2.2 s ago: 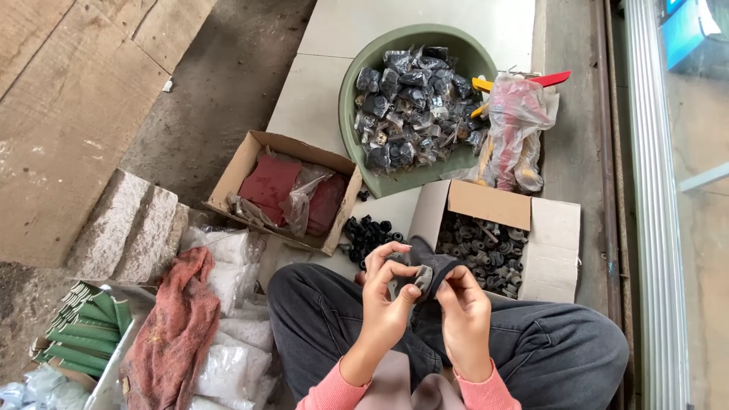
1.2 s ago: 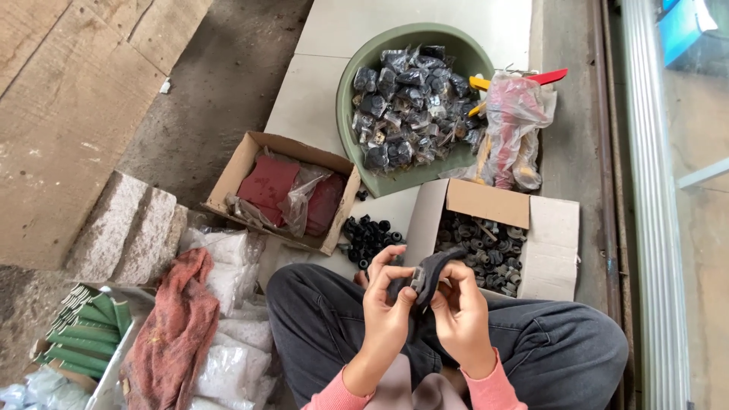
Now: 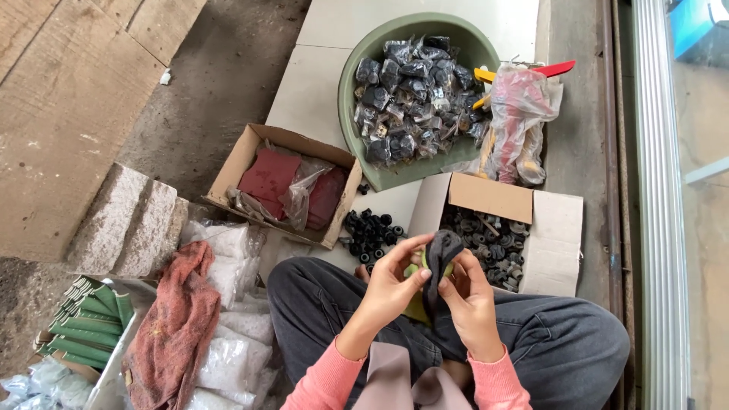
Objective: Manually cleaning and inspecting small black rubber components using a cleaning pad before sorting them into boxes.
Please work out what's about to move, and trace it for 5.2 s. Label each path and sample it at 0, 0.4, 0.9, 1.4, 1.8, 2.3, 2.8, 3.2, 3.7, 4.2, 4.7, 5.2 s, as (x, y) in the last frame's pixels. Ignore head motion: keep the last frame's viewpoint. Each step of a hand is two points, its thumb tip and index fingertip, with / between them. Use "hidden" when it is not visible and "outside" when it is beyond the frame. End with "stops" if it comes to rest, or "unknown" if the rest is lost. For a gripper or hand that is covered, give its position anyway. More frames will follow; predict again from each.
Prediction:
dark grey and green cleaning cloth: (437, 271) (436, 271) (423, 271) (428, 277) (425, 278) (425, 274) (428, 276) (425, 284) (423, 282) (422, 280) (418, 282) (416, 280)
left hand: (431, 267)/(433, 236) (425, 262)/(416, 268) (418, 266)/(417, 264) (428, 286)/(422, 257) (405, 263)/(401, 271) (413, 275)/(414, 262) (422, 286)/(419, 269) (414, 272)/(411, 282) (417, 276)/(408, 278) (421, 285)/(405, 284) (418, 283)/(400, 287) (401, 276)/(399, 275)
right hand: (440, 278)/(444, 253) (454, 278)/(453, 261) (435, 285)/(429, 270) (450, 273)/(442, 264) (451, 276)/(444, 268) (447, 276)/(436, 258) (455, 275)/(441, 264) (450, 284)/(440, 268) (440, 284)/(435, 275) (443, 279)/(439, 279) (430, 288)/(426, 285) (446, 279)/(442, 267)

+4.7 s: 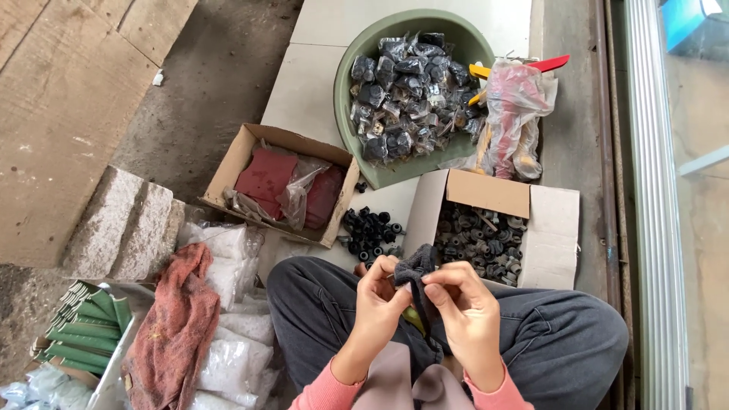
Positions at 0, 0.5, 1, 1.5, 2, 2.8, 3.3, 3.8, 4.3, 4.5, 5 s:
dark grey and green cleaning cloth: (417, 280) (415, 277) (412, 266) (418, 271) (411, 266) (403, 283) (403, 293) (406, 280) (393, 275) (395, 275) (401, 276)
left hand: (417, 281)/(400, 285) (400, 274)/(398, 273) (405, 285)/(398, 268) (405, 282)/(405, 268) (415, 275)/(410, 262) (416, 288)/(401, 263) (396, 277)/(399, 267) (386, 268)/(376, 242) (396, 277)/(378, 253) (400, 279)/(381, 255) (396, 288)/(393, 267)
right hand: (429, 286)/(425, 282) (445, 276)/(440, 265) (435, 293)/(456, 257) (444, 286)/(451, 256) (438, 280)/(437, 262) (426, 281)/(426, 269) (433, 302)/(432, 299) (470, 287)/(454, 280) (429, 294)/(421, 288) (429, 292)/(435, 283) (423, 289)/(422, 283)

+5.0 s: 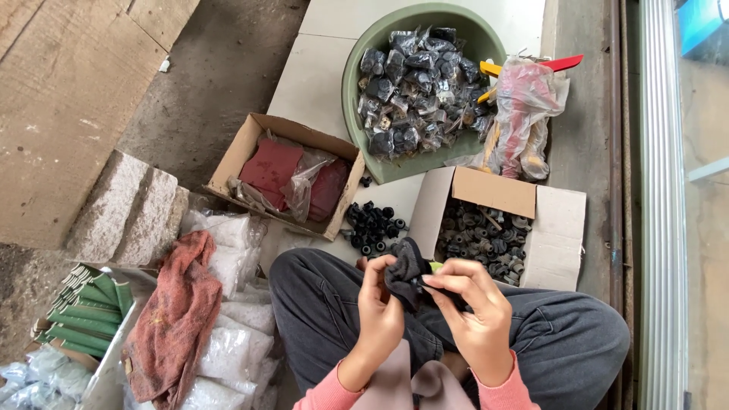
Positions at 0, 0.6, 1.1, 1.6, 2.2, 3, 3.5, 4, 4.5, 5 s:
left hand: (401, 284)/(399, 263) (403, 277)/(397, 256) (401, 284)/(403, 263) (399, 272)/(392, 250) (397, 278)/(391, 258) (406, 273)/(392, 264) (394, 281)/(398, 274) (397, 282)/(396, 264) (388, 270)/(384, 253) (387, 286)/(380, 259)
right hand: (430, 285)/(429, 280) (437, 288)/(439, 280) (441, 278)/(442, 278) (438, 289)/(438, 287) (430, 289)/(429, 282) (436, 294)/(433, 293) (442, 305)/(440, 309) (462, 292)/(462, 294) (446, 286)/(434, 289) (420, 289)/(421, 276)

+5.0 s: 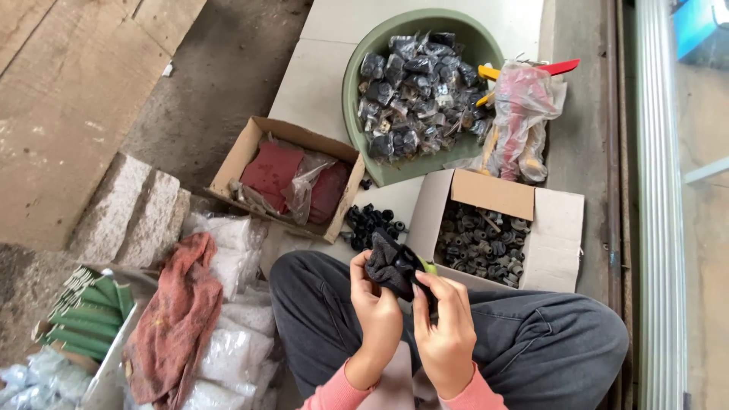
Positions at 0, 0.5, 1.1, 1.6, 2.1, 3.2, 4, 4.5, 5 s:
dark grey and green cleaning cloth: (395, 268) (395, 268) (397, 278) (400, 286) (408, 286) (408, 301) (404, 296) (410, 290) (406, 287)
left hand: (387, 287)/(380, 260) (395, 271)/(380, 255) (404, 285)/(386, 261) (400, 279)/(382, 268) (402, 281)/(381, 265) (403, 298)/(389, 294) (393, 297)/(387, 293) (397, 284)/(376, 271) (396, 290)/(375, 280)
right hand: (420, 289)/(421, 276) (428, 285)/(432, 280) (406, 306)/(419, 301) (440, 312)/(450, 309) (470, 306)/(482, 310) (459, 315)/(460, 316) (445, 327)/(450, 315) (474, 311)/(484, 302) (458, 319)/(470, 310)

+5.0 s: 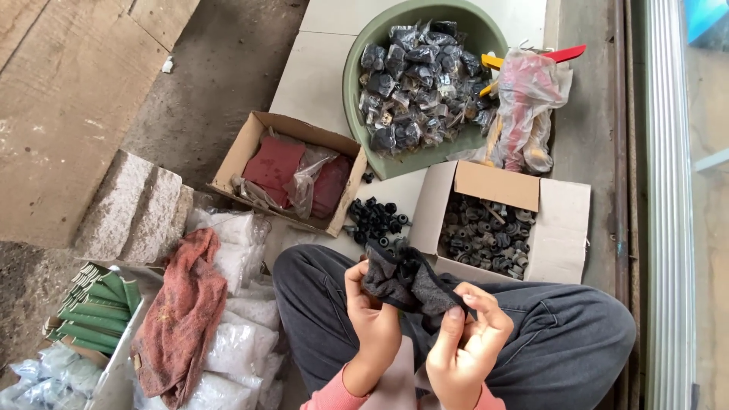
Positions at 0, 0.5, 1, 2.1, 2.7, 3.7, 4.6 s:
dark grey and green cleaning cloth: (407, 280) (405, 275) (405, 287) (403, 276) (412, 278) (417, 284) (420, 286)
left hand: (397, 284)/(376, 274) (382, 277)/(366, 256) (405, 280)/(388, 271) (416, 283)/(394, 265) (420, 280)/(404, 259) (420, 279)/(420, 263) (416, 285)/(407, 260)
right hand: (459, 312)/(472, 303) (466, 300)/(474, 285) (451, 318)/(457, 311) (426, 293)/(425, 293) (443, 279)/(442, 270) (450, 281)/(445, 276) (467, 295)/(471, 287)

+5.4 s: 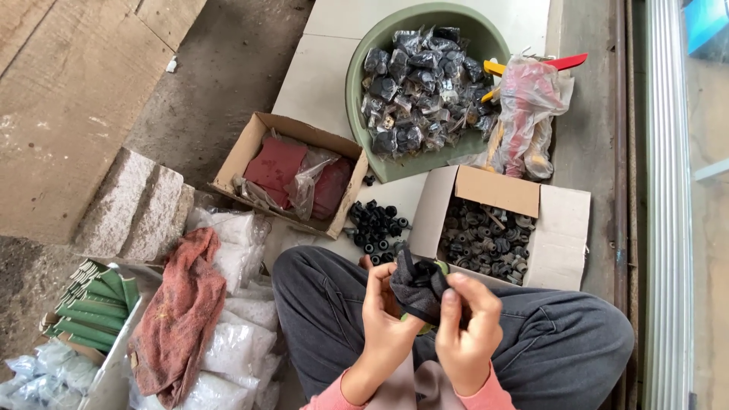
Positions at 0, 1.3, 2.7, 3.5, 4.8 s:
left hand: (430, 300)/(404, 271) (418, 292)/(405, 294) (419, 289)/(412, 261) (420, 290)/(421, 277) (405, 286)/(390, 274)
right hand: (452, 296)/(463, 280) (459, 287)/(458, 271) (462, 290)/(465, 279) (442, 302)/(428, 288) (435, 296)/(432, 277)

